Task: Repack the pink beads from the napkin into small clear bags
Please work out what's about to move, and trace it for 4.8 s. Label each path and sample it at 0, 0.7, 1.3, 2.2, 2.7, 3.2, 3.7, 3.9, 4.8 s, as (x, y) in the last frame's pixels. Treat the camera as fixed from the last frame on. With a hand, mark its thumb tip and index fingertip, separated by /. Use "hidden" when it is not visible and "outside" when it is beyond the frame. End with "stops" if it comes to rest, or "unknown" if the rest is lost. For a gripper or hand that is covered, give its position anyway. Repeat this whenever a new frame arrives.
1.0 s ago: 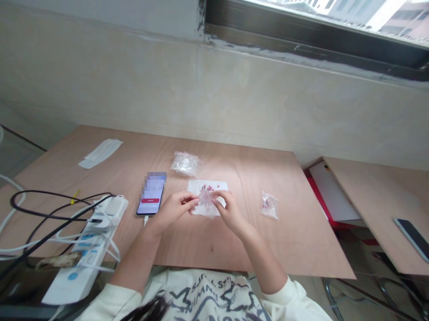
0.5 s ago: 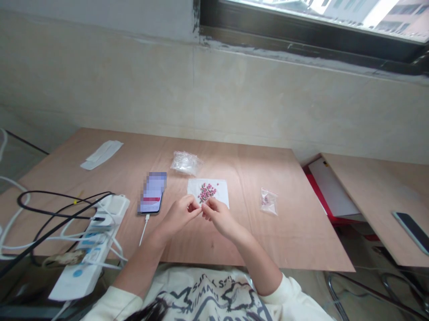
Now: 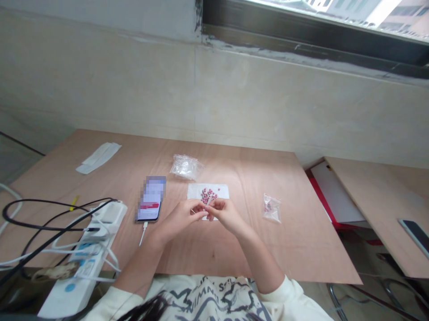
small clear zip bag: (204, 207) (201, 215) (202, 215) (199, 206) (197, 211) stops
left hand: (206, 212)/(207, 213) (192, 216)/(194, 215) (206, 228)/(209, 202) (205, 212)/(201, 200) (201, 220)/(199, 206) (202, 218)/(202, 205) (201, 220)/(200, 206) (202, 220)/(201, 206) (204, 219)/(202, 206)
right hand: (205, 207)/(208, 213) (208, 221)/(211, 225) (210, 207)/(211, 218) (203, 200)/(204, 200) (216, 214)/(216, 215) (211, 210)/(210, 210) (220, 209)/(216, 209) (217, 207)/(215, 208) (209, 210)/(207, 209)

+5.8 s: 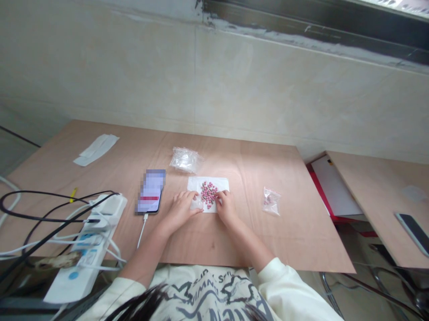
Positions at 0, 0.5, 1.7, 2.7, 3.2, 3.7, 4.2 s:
left hand: (201, 210)/(200, 198) (202, 208)/(200, 197) (202, 208)/(201, 197) (204, 204)/(202, 194) (198, 198)/(198, 192) (199, 194)/(200, 197) (203, 197)/(202, 202)
right hand: (218, 200)/(213, 198) (217, 202)/(213, 198) (210, 201)/(208, 200) (207, 198)/(205, 199) (210, 199)/(209, 199) (214, 194)/(217, 196) (211, 197)/(215, 200)

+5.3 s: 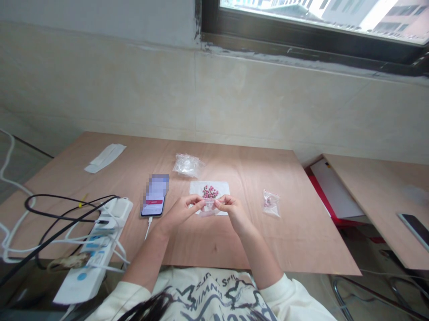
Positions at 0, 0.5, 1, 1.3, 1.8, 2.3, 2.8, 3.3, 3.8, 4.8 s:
small clear zip bag: (208, 208) (219, 215) (270, 201) stops
small clear zip bag: hidden hidden hidden hidden hidden (204, 161) (209, 205) (202, 200) (202, 209) (201, 211)
left hand: (205, 202)/(205, 208) (202, 205)/(205, 204) (196, 198)/(200, 200) (196, 200)/(199, 202) (190, 202)/(194, 204) (188, 197)/(192, 199) (197, 208)/(198, 209) (204, 209)/(204, 213) (203, 213)/(201, 220) (200, 217)/(209, 204)
right hand: (214, 201)/(216, 207) (226, 206)/(224, 212) (275, 201)/(279, 201) (272, 200)/(274, 200) (211, 180)/(211, 173) (211, 169)/(208, 167) (221, 206)/(220, 204) (203, 206)/(205, 214) (204, 214)/(204, 220) (206, 219)/(208, 224)

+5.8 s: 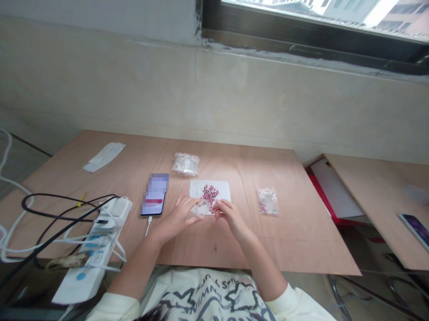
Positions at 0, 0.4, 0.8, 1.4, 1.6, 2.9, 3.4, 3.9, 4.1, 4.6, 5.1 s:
right hand: (216, 203)/(215, 208) (219, 201)/(216, 201) (209, 203)/(208, 201) (214, 207)/(212, 207) (207, 207)/(205, 207) (206, 202)/(205, 201) (216, 211)/(213, 212) (212, 203)/(212, 203) (212, 202)/(211, 203) (217, 202)/(214, 199) (210, 199)/(208, 197)

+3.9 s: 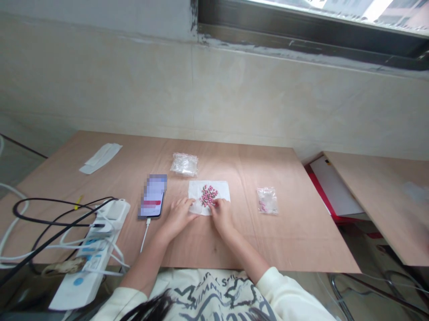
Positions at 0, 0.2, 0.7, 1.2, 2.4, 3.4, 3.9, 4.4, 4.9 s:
small clear zip bag: (196, 208) (196, 207) (197, 208) (199, 206) (202, 200) (210, 203) stops
left hand: (197, 215)/(196, 203) (197, 213)/(196, 202) (198, 215)/(197, 203) (200, 211)/(200, 201) (207, 205)/(202, 194) (204, 197)/(205, 198) (209, 196)/(209, 199) (209, 196)/(209, 199) (205, 201)/(205, 202)
right hand: (210, 204)/(211, 204) (211, 203)/(210, 204) (216, 202)/(213, 200) (208, 201)/(206, 199) (206, 203)/(205, 201) (220, 198)/(219, 200) (212, 197)/(213, 199) (213, 196)/(217, 199) (218, 199)/(221, 202)

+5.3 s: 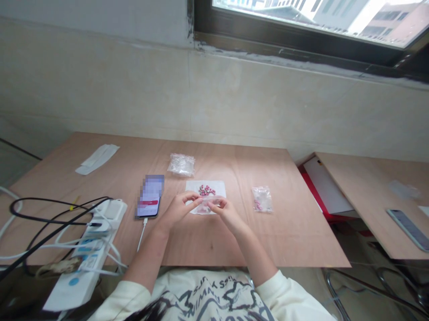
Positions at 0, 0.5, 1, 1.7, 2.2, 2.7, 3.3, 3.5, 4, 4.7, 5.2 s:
small clear zip bag: (206, 205) (261, 198) (260, 197) (264, 200) stops
small clear zip bag: hidden hidden (180, 166) (204, 170) (203, 204) (198, 201) (199, 212) (200, 208) (195, 209) (198, 209) (195, 200)
left hand: (202, 199)/(204, 201) (187, 179)/(189, 175) (181, 172)/(184, 168) (190, 180)/(197, 177) (182, 207)/(197, 204) (202, 207)/(197, 209) (199, 213)/(199, 221) (192, 210)/(191, 214) (187, 210)/(202, 191) (201, 219)/(205, 197) (196, 207)/(195, 193)
right hand: (208, 203)/(208, 203) (263, 192)/(269, 191) (269, 191)/(274, 191) (234, 187)/(227, 192) (210, 206)/(212, 209) (200, 200)/(199, 205) (198, 211)/(200, 214) (202, 212)/(205, 213) (201, 213)/(203, 215) (201, 203)/(200, 210) (216, 196)/(217, 194)

